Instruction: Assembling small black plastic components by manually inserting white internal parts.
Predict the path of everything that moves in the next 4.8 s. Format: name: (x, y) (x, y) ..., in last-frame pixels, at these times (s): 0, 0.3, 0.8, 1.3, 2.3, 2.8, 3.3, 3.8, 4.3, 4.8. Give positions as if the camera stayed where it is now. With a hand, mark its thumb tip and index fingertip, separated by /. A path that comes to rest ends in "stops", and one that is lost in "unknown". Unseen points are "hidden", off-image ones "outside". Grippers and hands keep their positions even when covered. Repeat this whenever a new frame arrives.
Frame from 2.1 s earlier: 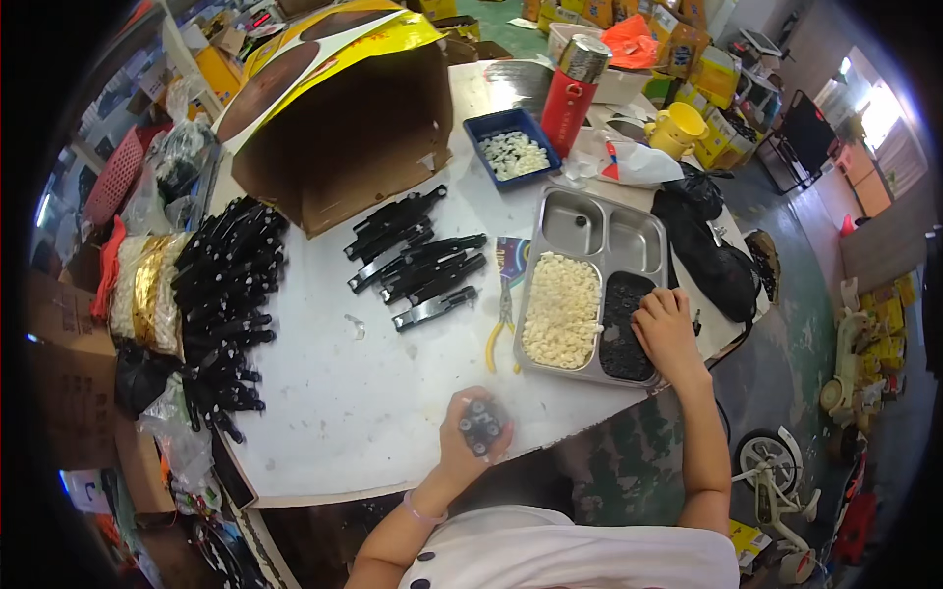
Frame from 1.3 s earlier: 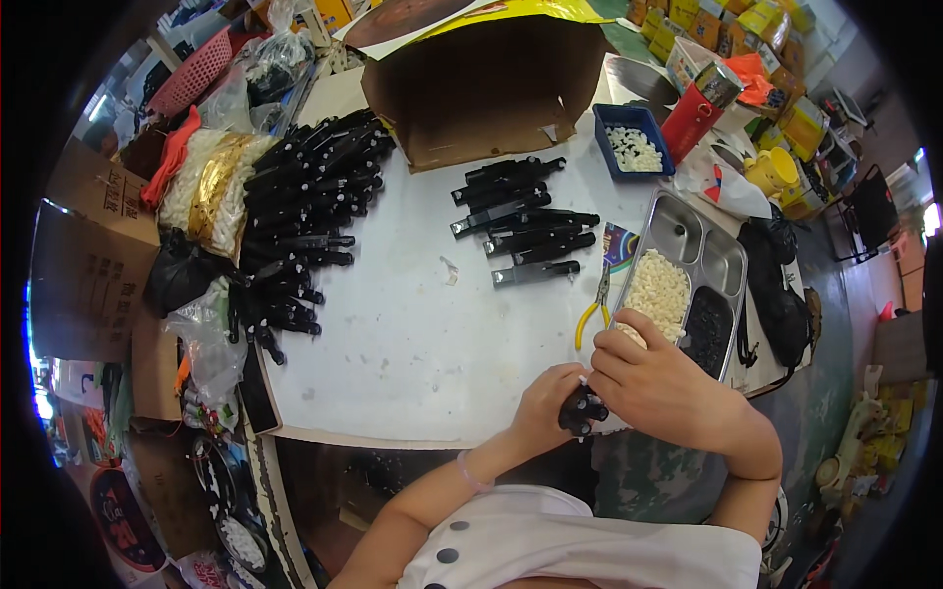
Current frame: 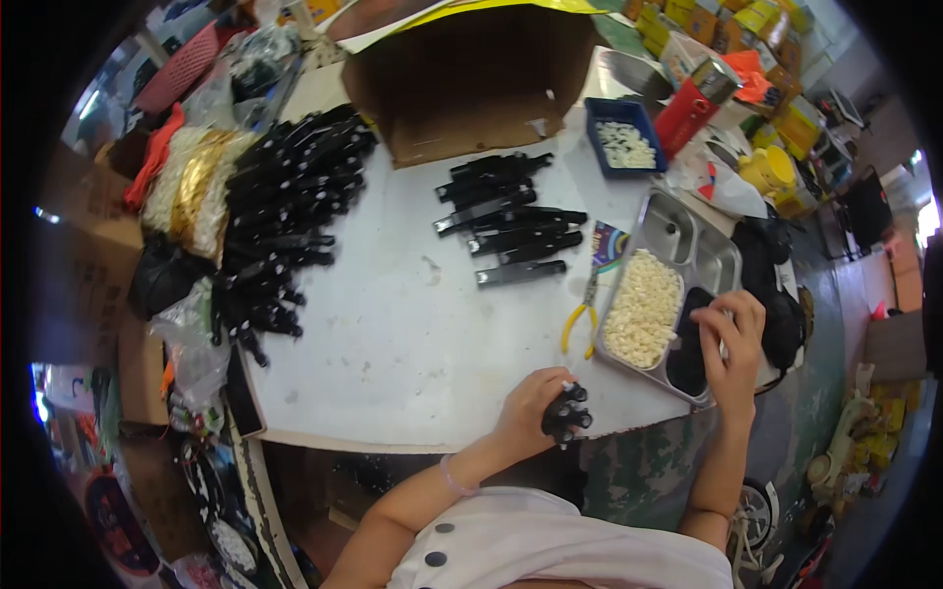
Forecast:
left hand: (578, 420)/(572, 377) (573, 425)/(556, 385) (569, 416)/(556, 379) (575, 424)/(566, 380) (576, 423)/(572, 374) (574, 425)/(571, 378) (573, 424)/(571, 378) (562, 416)/(562, 378) (560, 413)/(561, 375) (574, 422)/(570, 377)
right hand: (703, 330)/(702, 319) (703, 343)/(708, 335) (694, 338)/(703, 331) (614, 419)/(614, 411) (599, 421)/(596, 413) (612, 435)/(598, 424) (635, 410)/(615, 415) (679, 336)/(686, 328) (673, 327)/(680, 320) (600, 400)/(604, 390)

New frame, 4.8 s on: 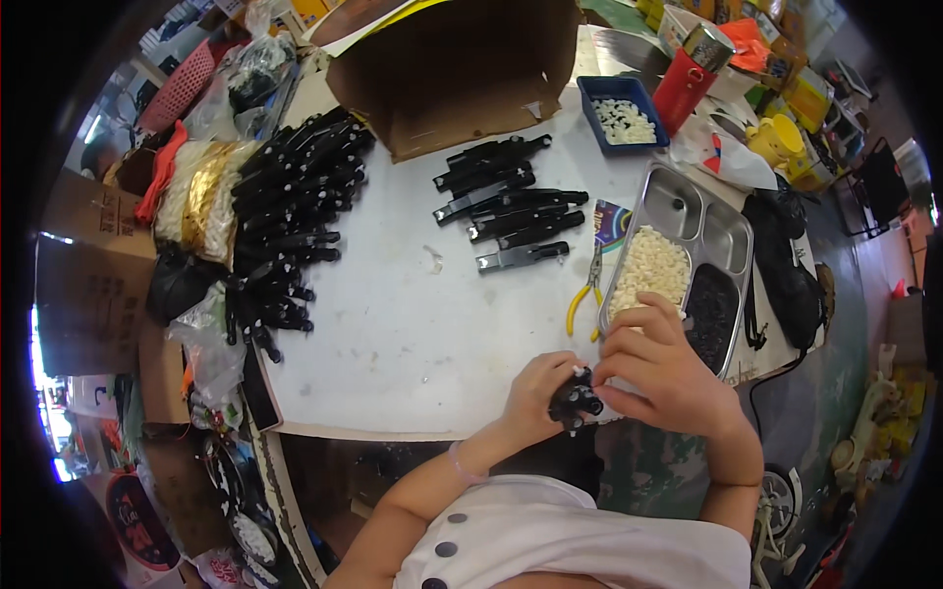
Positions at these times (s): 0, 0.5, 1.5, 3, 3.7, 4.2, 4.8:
right hand: (606, 385)/(609, 374) (578, 396)/(577, 383) (618, 395)/(594, 406) (690, 320)/(695, 309) (697, 325)/(705, 322) (588, 425)/(586, 418) (579, 428)/(584, 419)

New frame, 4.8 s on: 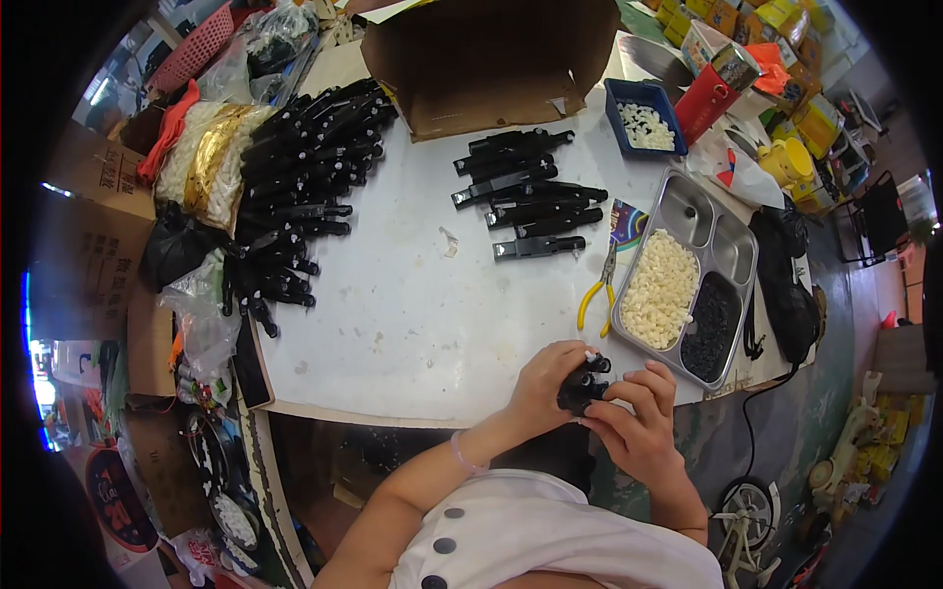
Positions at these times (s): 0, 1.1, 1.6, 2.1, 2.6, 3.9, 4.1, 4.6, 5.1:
right hand: (586, 421)/(593, 411) (658, 328)/(667, 314) (675, 317)/(680, 315) (613, 385)/(621, 367) (594, 380)/(602, 367) (682, 324)/(692, 316) (677, 305)/(683, 300) (605, 407)/(613, 397) (620, 410)/(620, 399)

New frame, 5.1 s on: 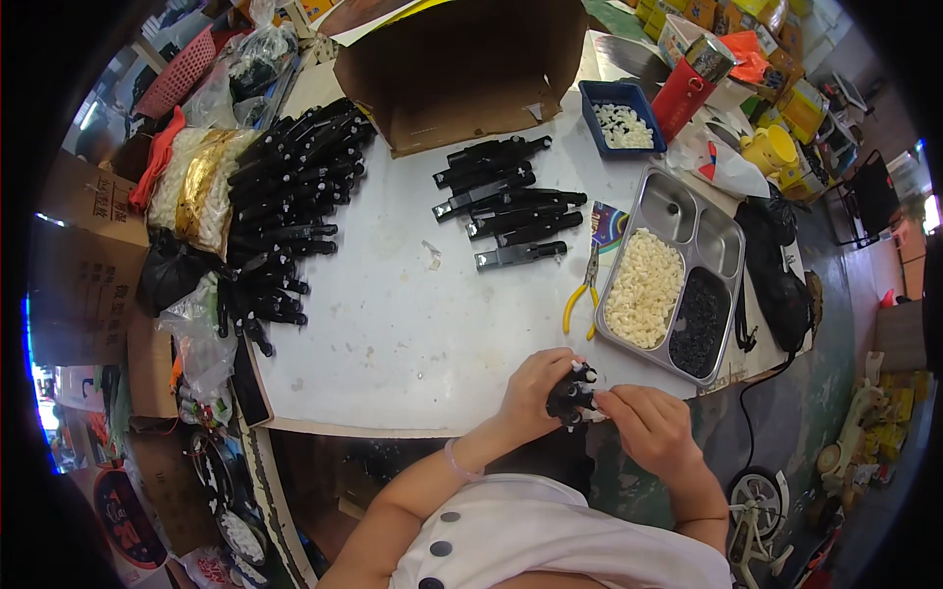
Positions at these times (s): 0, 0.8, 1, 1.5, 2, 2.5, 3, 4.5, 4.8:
right hand: (610, 411)/(609, 401) (649, 307)/(659, 299) (649, 308)/(657, 305) (612, 388)/(608, 376) (582, 401)/(578, 385) (589, 399)/(590, 384) (590, 409)/(591, 391) (574, 431)/(580, 414) (585, 424)/(581, 408)

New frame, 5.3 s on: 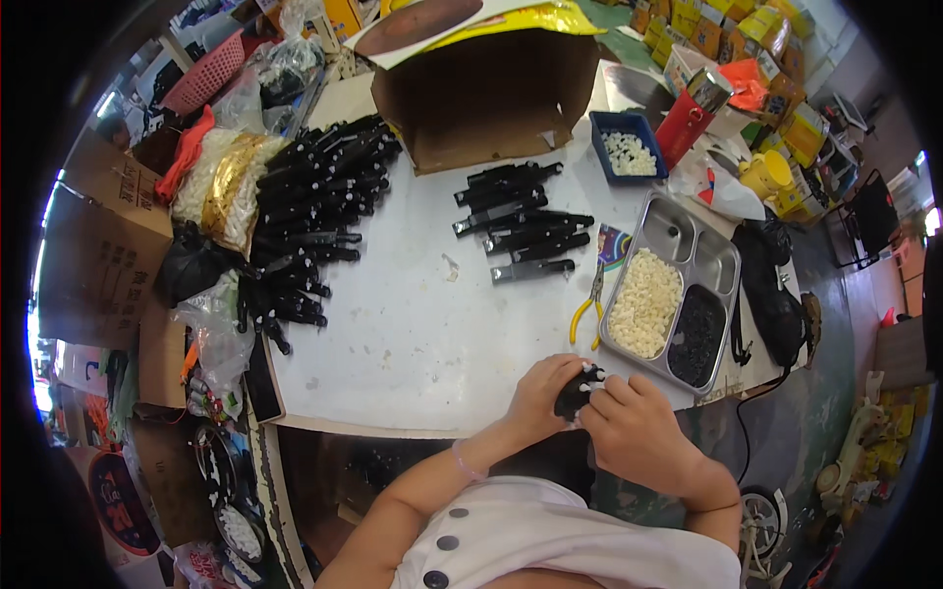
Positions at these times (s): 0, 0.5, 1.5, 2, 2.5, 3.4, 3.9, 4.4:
bundle of black plastic components: (579, 393) (547, 294) (542, 261) (527, 258) stops
bundle of black plastic components: hidden hidden hidden hidden (331, 218) (391, 263) (381, 287) (293, 267)
left hand: (585, 404)/(585, 363) (540, 326)/(552, 270) (557, 288)/(574, 243) (416, 254)/(419, 215) (362, 243)/(362, 220) (401, 271)/(392, 249) (382, 299)/(372, 269) (290, 284)/(296, 255)
right hand: (597, 434)/(598, 425) (581, 398)/(596, 400) unknown

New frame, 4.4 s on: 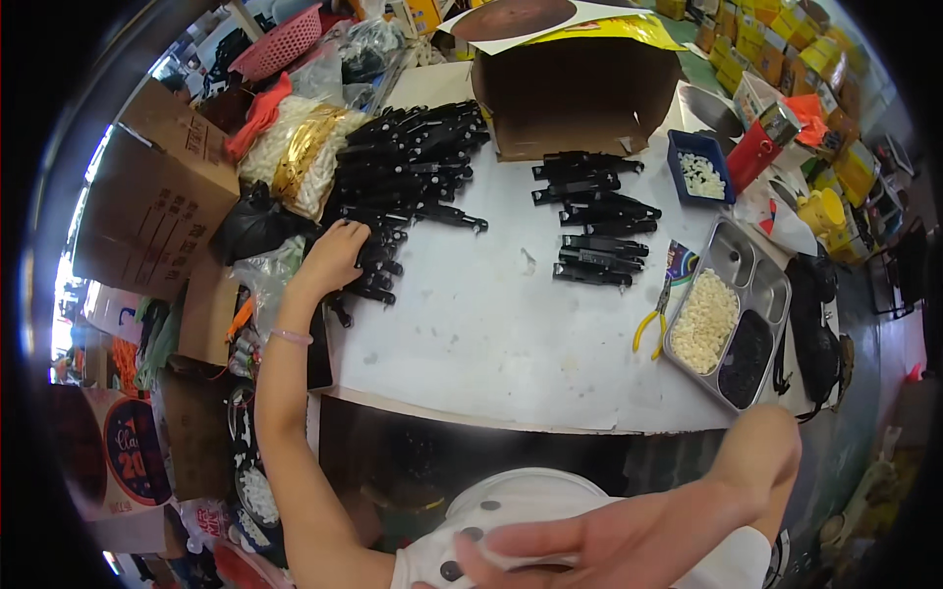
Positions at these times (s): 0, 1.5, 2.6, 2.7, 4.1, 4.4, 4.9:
bundle of black plastic components: (358, 247) (607, 406) (623, 402) (623, 403) (616, 408) stops
left hand: (353, 265)/(363, 236) (617, 411)/(617, 372) (623, 412)/(630, 369) stops
right hand: (492, 538)/outside (727, 365)/(733, 361) (661, 386)/(659, 368) (661, 387)/(660, 368) (739, 368)/(744, 364) (725, 375)/(732, 370) (733, 360)/(739, 356)

